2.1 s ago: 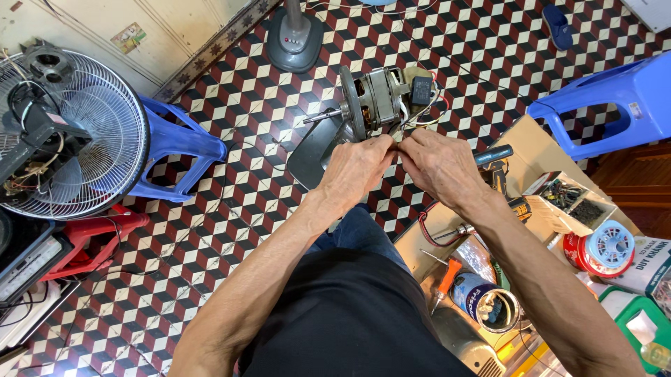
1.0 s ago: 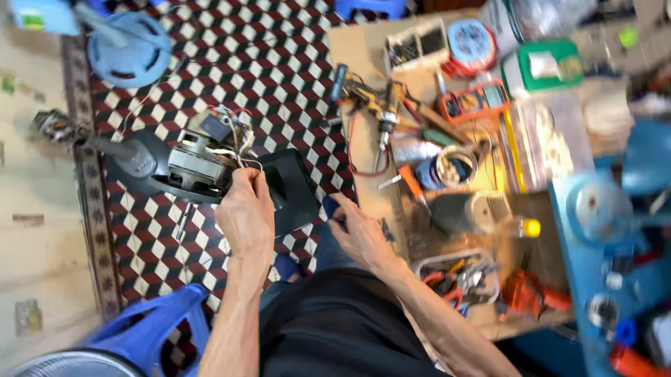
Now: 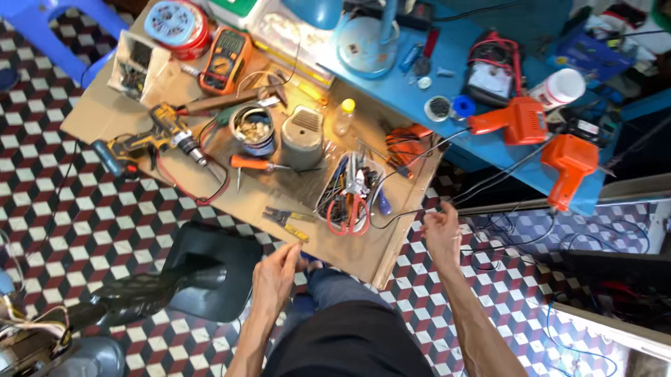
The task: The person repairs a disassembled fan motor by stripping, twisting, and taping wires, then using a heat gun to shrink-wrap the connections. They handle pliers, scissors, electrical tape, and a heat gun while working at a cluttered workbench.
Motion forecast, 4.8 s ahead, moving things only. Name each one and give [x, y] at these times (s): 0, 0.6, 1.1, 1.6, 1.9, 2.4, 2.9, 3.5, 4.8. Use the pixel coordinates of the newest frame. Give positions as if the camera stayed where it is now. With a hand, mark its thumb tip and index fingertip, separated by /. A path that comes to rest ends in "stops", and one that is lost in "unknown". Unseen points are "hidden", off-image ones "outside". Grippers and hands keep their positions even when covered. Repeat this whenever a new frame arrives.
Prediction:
orange soldering gun: [569, 162] [569, 162] [551, 146] [583, 196] [571, 195] [514, 156] [519, 215] [459, 204] [507, 234]
small round tin of dark flux: [437, 108] [437, 108] [437, 108] [437, 108] [437, 108] [437, 108] [444, 116] [327, 167] [319, 102]
blue spool of solder wire: [462, 107] [462, 107] [462, 107] [462, 107] [462, 107] [462, 107] [462, 107] [462, 107] [471, 123]
left hand: [296, 248]/[299, 246] [326, 282]/[308, 263] [356, 246]/[340, 232] [369, 238]/[357, 227] [348, 218]/[342, 210] [441, 131]/[437, 104] [447, 127]/[438, 104] [340, 177]/[314, 160] [472, 131]/[473, 107]
right hand: [427, 216]/[441, 202] [496, 227]/[486, 225] [533, 164]/[562, 167] [559, 210]/[574, 198] [527, 187]/[527, 181] [476, 154]/[478, 151] [475, 205]/[480, 201] [424, 211]/[426, 219] [438, 193]/[436, 202]

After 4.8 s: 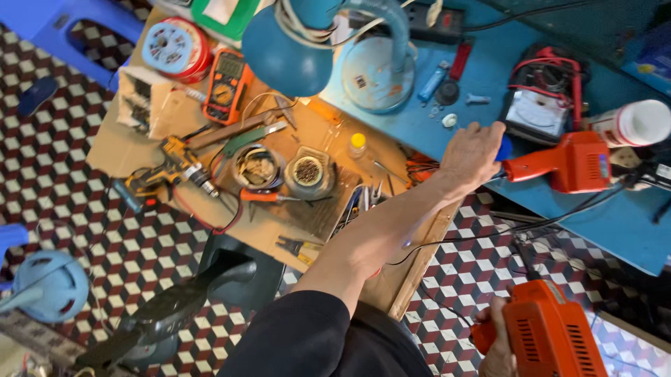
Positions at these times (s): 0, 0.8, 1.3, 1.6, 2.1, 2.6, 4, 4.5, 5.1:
orange soldering gun: [545, 333] [495, 284] [497, 287] [493, 286] [511, 354] [521, 333] [325, 202] [338, 206] [337, 217]
blue spool of solder wire: [501, 148] [259, 215] [279, 233] [362, 250] [386, 209] [409, 169] [232, 232] [230, 217] [238, 205]
left hand: [502, 159]/[503, 128] [243, 212]/[261, 199] [274, 222]/[283, 222] [354, 229]/[364, 231] [415, 199]/[400, 192] [415, 135]/[409, 147] [223, 208]/[245, 190] [236, 186]/[248, 188] [242, 172]/[258, 171]
right hand: [454, 262]/[452, 267] [448, 277]/[452, 275] [451, 280]/[455, 265] [454, 277]/[455, 275] [477, 319]/[478, 318] [467, 296]/[466, 297] [290, 205]/[298, 198] [305, 210]/[312, 209] [317, 217]/[318, 201]

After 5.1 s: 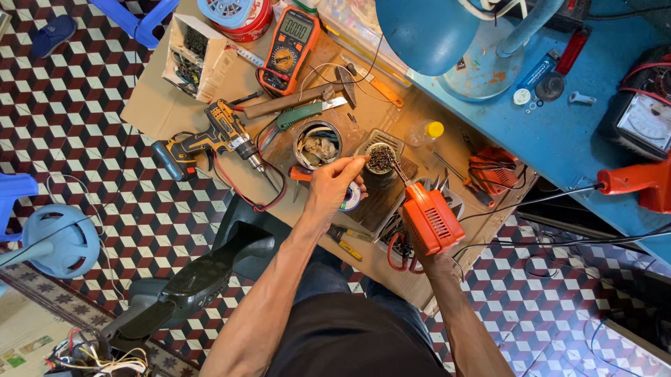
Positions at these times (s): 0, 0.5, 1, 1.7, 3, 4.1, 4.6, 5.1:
orange soldering gun: [431, 220] [429, 221] [451, 212] [450, 206] [443, 203] [437, 203] [458, 205] [445, 207]
blue spool of solder wire: [350, 196] [351, 199] [348, 207] [368, 194] [365, 199] [359, 205] [357, 212] [386, 187]
left hand: [358, 161]/[368, 160] [364, 160]/[368, 159] [358, 163]/[364, 164] [380, 152]/[384, 164] [376, 154]/[382, 165] [369, 160]/[376, 169] [360, 205]/[351, 197] [352, 205]/[345, 193]
right hand: [406, 215]/[413, 199] [404, 216]/[408, 199] [412, 212]/[427, 199] [412, 203]/[419, 206] [405, 203]/[411, 200] [401, 203]/[407, 203] [414, 206]/[418, 206] [410, 212]/[418, 207]

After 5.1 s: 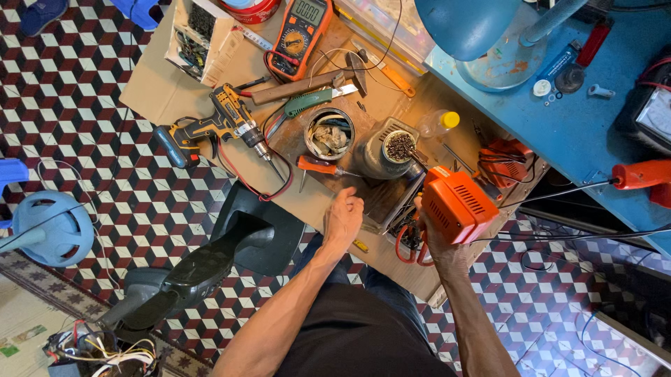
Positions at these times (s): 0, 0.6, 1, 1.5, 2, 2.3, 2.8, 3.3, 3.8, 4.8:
orange soldering gun: [457, 205] [451, 211] [458, 199] [440, 221] [467, 224] [475, 252] [482, 247] [483, 269] [370, 291] [219, 265]
small round tin of dark flux: [398, 146] [402, 149] [403, 138] [395, 112] [395, 112] [395, 112] [398, 119] [373, 144] [277, 224] [206, 252]
blue spool of solder wire: [400, 177] [451, 139] stops
left hand: [360, 201]/[352, 188] [399, 169]/[399, 123] [389, 159]/[393, 120] [328, 230]/[310, 202] [320, 231]/[318, 217] [361, 201]/[349, 178] [402, 158]/[382, 114] [372, 191]/[345, 157] [244, 313]/[217, 276] [142, 325]/[147, 309]
right hand: [421, 210]/[429, 205] [418, 207]/[427, 208] [421, 200]/[429, 197] [416, 208]/[418, 199] [422, 230]/[423, 229] [435, 248]/[444, 234] [445, 247]/[452, 237] [431, 259]/[435, 257] [319, 303]/[319, 289] [212, 298]/[221, 286]

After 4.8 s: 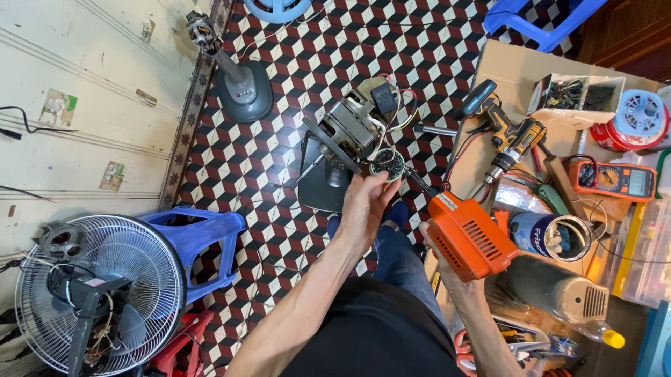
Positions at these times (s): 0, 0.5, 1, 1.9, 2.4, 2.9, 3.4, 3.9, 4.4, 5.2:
right hand: [423, 231]/[430, 232] [419, 236]/[430, 233] [417, 226]/[434, 214] [416, 228]/[424, 226] [419, 233]/[428, 233] [417, 231]/[425, 228] [422, 228]/[439, 216] [418, 224]/[429, 220] [417, 226]/[429, 219] [416, 231]/[422, 235]

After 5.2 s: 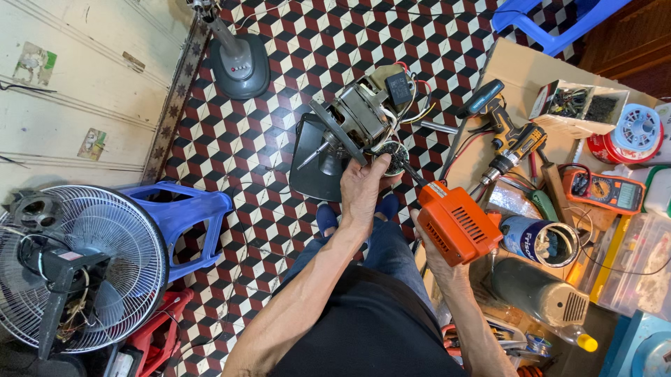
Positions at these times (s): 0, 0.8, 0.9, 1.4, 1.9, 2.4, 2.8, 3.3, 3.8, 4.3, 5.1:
orange soldering gun: [457, 223] [457, 223] [456, 224] [457, 225] [458, 225] [471, 228] [467, 227] [461, 225] stops
right hand: [415, 223]/[420, 227] [412, 222]/[423, 217] [413, 225]/[424, 218] [418, 220]/[434, 207] [416, 220]/[430, 208] [423, 222]/[427, 220] [421, 222]/[425, 220] [417, 222]/[421, 228] [415, 223]/[421, 228] [415, 221]/[421, 225] [417, 226]/[420, 234]

